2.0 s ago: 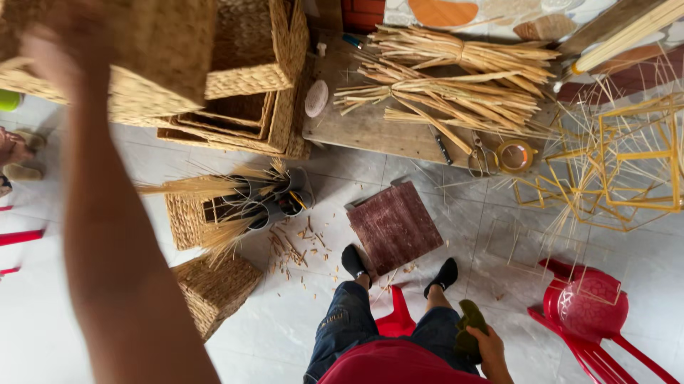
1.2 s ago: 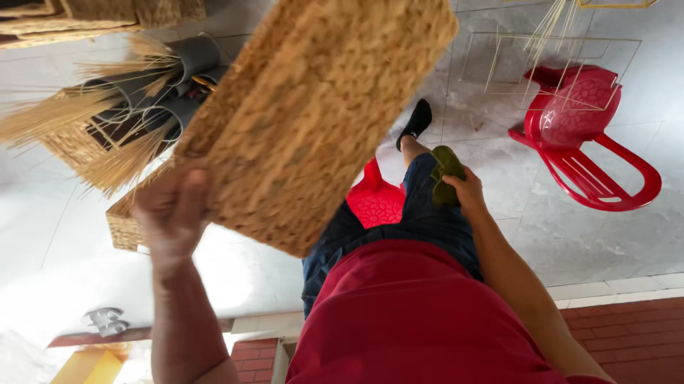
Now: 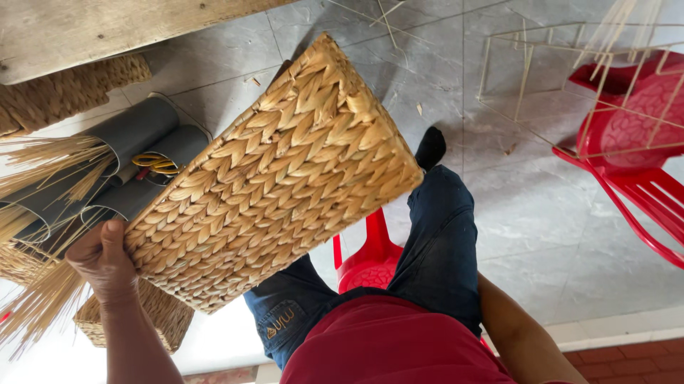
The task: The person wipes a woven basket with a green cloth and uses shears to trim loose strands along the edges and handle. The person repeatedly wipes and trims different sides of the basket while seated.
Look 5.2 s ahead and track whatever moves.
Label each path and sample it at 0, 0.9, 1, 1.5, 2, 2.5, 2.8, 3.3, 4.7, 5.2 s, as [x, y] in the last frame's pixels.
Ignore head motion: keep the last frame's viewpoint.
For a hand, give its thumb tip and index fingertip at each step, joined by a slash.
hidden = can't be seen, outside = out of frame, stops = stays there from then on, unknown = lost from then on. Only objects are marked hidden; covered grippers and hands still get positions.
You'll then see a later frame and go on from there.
rectangular woven basket: [276, 181] [275, 171] [273, 171] [302, 211] [318, 261] [321, 255] [324, 254] [318, 261] [321, 245] [323, 255]
green cloth: hidden hidden hidden [501, 164] [467, 215] [337, 310] [256, 292] [365, 235] [264, 337] [420, 257]
left hand: [110, 209]/[125, 248] [119, 219]/[132, 238] [120, 219]/[135, 237] [176, 253]/[188, 258] [206, 288]/[216, 278] [187, 285]/[207, 265] [191, 288]/[210, 274] [187, 290]/[211, 264] [192, 283]/[205, 284] [205, 294]/[216, 291]
right hand: [432, 250]/[435, 239] [441, 216]/[442, 206] [443, 207]/[443, 197] [505, 174]/[525, 144] [467, 221]/[473, 190] [334, 310]/[340, 318] [288, 278]/[264, 300] [387, 237]/[374, 247] [284, 334]/[265, 347] [442, 257]/[424, 264]

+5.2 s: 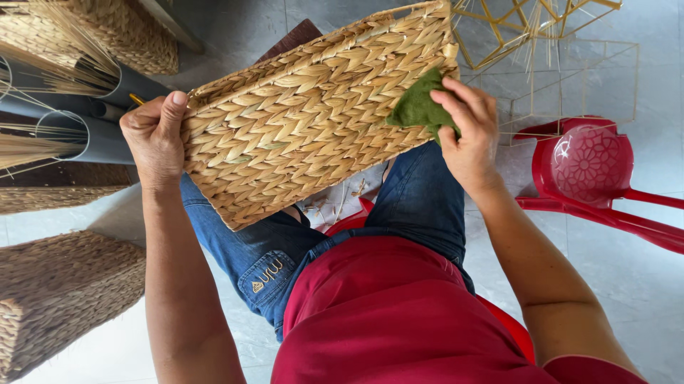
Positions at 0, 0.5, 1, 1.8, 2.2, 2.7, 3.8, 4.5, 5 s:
rectangular woven basket: [318, 117] [323, 113] [326, 116] [326, 117] [322, 121] [328, 119] [322, 124] [325, 141] [327, 136]
green cloth: [421, 105] [252, 180] [414, 84] [348, 80] [333, 125] [299, 193] [360, 126] [268, 243] [283, 158]
left hand: [180, 91]/[185, 122] [171, 89]/[172, 127] [176, 89]/[193, 120] [187, 94]/[190, 129] [180, 92]/[181, 132] [189, 106]/[187, 141] [190, 114]/[189, 146] [182, 128]/[181, 158] [181, 100]/[183, 123]
right hand: [442, 118]/[427, 94] [259, 208]/[232, 200] [429, 96]/[424, 63] [383, 78]/[356, 58] [348, 156]/[334, 138] [311, 210]/[292, 209] [367, 136]/[349, 131] [294, 234]/[264, 215] [283, 172]/[283, 123]

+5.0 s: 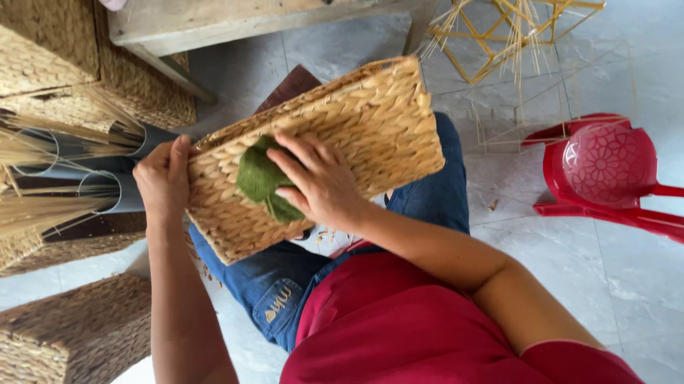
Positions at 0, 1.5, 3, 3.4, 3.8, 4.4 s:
rectangular woven basket: [318, 155] [320, 135] [315, 138] [315, 137] [317, 135] [316, 141]
green cloth: [265, 177] [294, 181] stops
metal shears: hidden [486, 55] [424, 96] [466, 58] [460, 92] [444, 81]
left hand: [185, 136]/[190, 155] [306, 120]/[290, 91] [363, 90]/[369, 93] [362, 91]/[369, 92] [380, 84]/[385, 80] [375, 79]/[383, 77]
right hand: [274, 190]/[267, 147] [470, 83]/[480, 38] [448, 112]/[425, 84] [457, 98]/[464, 57] [473, 120]/[471, 77] [468, 105]/[448, 68]

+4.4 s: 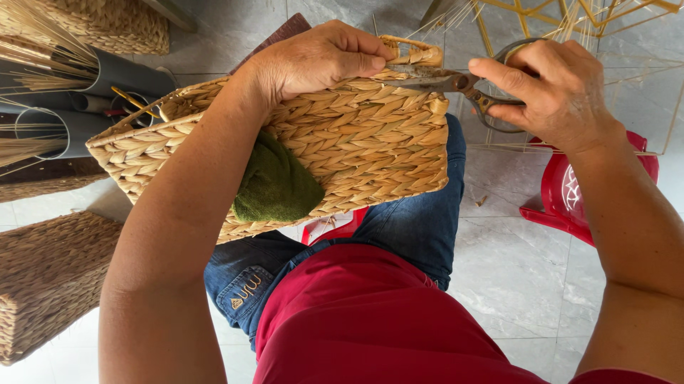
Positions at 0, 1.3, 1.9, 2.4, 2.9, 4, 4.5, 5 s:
rectangular woven basket: [299, 141] [307, 142] [295, 148] [291, 152] [289, 155] [290, 154] [299, 148] [297, 145]
metal shears: [466, 82] [489, 128] [481, 139] [410, 146] [388, 147] [475, 48] outside outside
left hand: [384, 68]/[395, 62] [401, 108]/[408, 95] [355, 112]/[362, 89] [335, 123]/[351, 108] [333, 124]/[347, 113] [213, 68]/[216, 46] [143, 132]/[149, 128] [94, 127]/[126, 115]
right hand: [487, 114]/[475, 71] [499, 145]/[500, 112] [496, 159]/[495, 121] [460, 161]/[437, 123] [450, 153]/[423, 122] [476, 73]/[493, 32] outside unknown

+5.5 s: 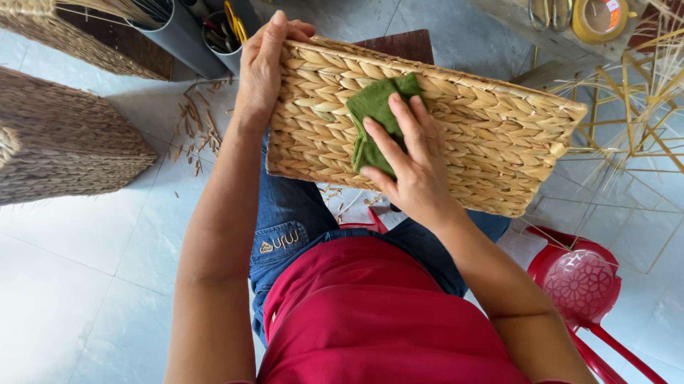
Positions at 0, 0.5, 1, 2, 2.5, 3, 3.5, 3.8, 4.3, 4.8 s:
green cloth: [383, 119] [302, 100] [508, 150] [500, 182] [279, 143] [444, 134] [303, 105] [343, 99] [431, 129] [319, 168]
left hand: [275, 19]/[305, 43] [273, 18]/[298, 42] [276, 29]/[292, 34] [263, 23]/[286, 51] [264, 21]/[286, 48] [265, 23]/[286, 49] [263, 22]/[286, 51] [267, 24]/[289, 50] [267, 24]/[289, 50] [257, 23]/[279, 48]
right hand: [364, 171]/[371, 126] [310, 131]/[293, 109] [495, 165]/[497, 147] [479, 202]/[489, 183] [279, 181]/[271, 163] [443, 156]/[445, 139] [304, 131]/[299, 107] [349, 115]/[339, 94] [431, 152]/[432, 130] [323, 187]/[311, 172]

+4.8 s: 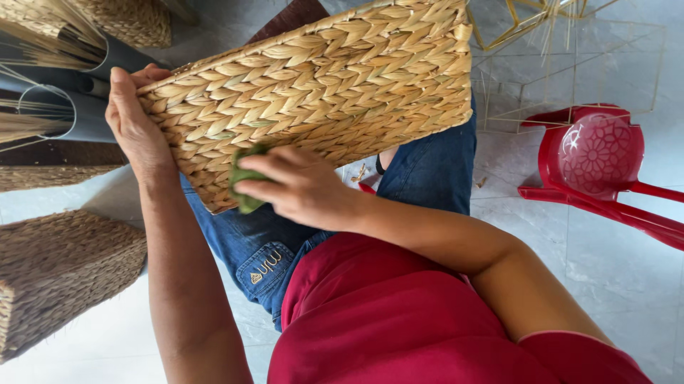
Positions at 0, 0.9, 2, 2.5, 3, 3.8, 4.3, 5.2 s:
rectangular woven basket: [315, 96] [316, 105] [314, 96] [313, 97] [312, 96] [300, 107] [293, 112] [297, 114]
green cloth: [249, 177] [468, 142] [330, 141] [329, 141] [336, 145] [294, 136] stops
metal shears: hidden hidden hidden outside [480, 7] [489, 102] [491, 94] [489, 93]
left hand: [111, 75]/[155, 85] [312, 38]/[300, 13] [334, 137]/[311, 68] [337, 160]/[319, 98] [344, 185]/[329, 116] [403, 96]/[406, 92] [416, 89]/[413, 86] [423, 66]/[431, 52]
right hand: [267, 192]/[240, 186] [463, 140]/[469, 113] [444, 43]/[438, 19] outside outside [502, 121]/[508, 87] [515, 107]/[509, 78] [499, 110]/[505, 79]

